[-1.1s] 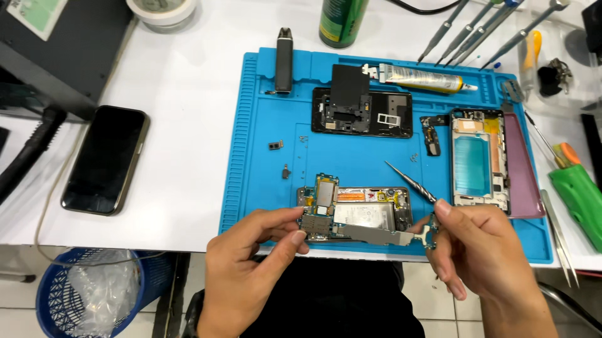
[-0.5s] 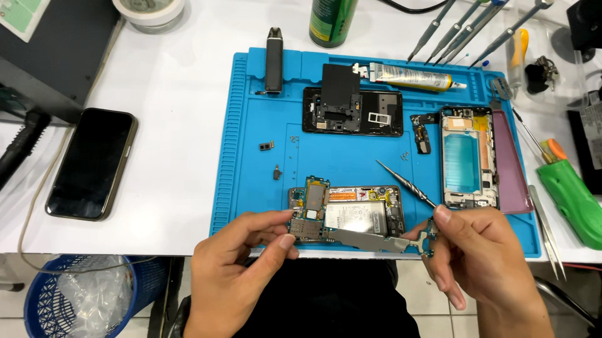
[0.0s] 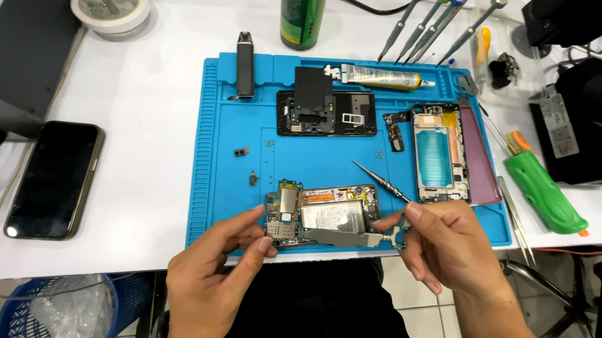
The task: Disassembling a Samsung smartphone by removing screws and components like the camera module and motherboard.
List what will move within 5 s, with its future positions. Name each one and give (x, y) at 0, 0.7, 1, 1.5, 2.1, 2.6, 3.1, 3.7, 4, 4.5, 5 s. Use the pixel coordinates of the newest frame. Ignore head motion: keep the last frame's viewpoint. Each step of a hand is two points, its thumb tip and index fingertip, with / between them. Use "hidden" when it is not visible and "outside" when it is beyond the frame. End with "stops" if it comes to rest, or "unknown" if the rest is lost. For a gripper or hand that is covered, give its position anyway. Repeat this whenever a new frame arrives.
phone motherboard with cameras: (318, 235) (321, 216) (330, 212) (392, 171) (409, 165) (355, 136) (301, 103) stops
phone chassis with Samsung battery: (325, 215) (325, 215) (325, 215) (325, 215) (325, 215) (325, 215) (325, 215) (325, 215) (323, 219) (335, 203) (290, 231)
left hand: (264, 240)/(262, 211) (269, 230)/(274, 223) (274, 221)/(283, 217) (291, 255)/(274, 182) (289, 257)/(267, 178) (281, 256)/(263, 187) (279, 257)/(261, 189) (279, 254)/(264, 190) (281, 253)/(272, 193) (283, 240)/(256, 168) (222, 204)/(300, 178)
right hand: (412, 204)/(387, 239) (407, 218)/(390, 211) (410, 211)/(396, 209) (467, 189)/(454, 185) (483, 187)/(471, 183) (431, 142)/(419, 143) (357, 94)/(351, 101) (372, 145)/(371, 132) (331, 252)/(326, 178) (319, 249)/(344, 166) (314, 269)/(317, 208)

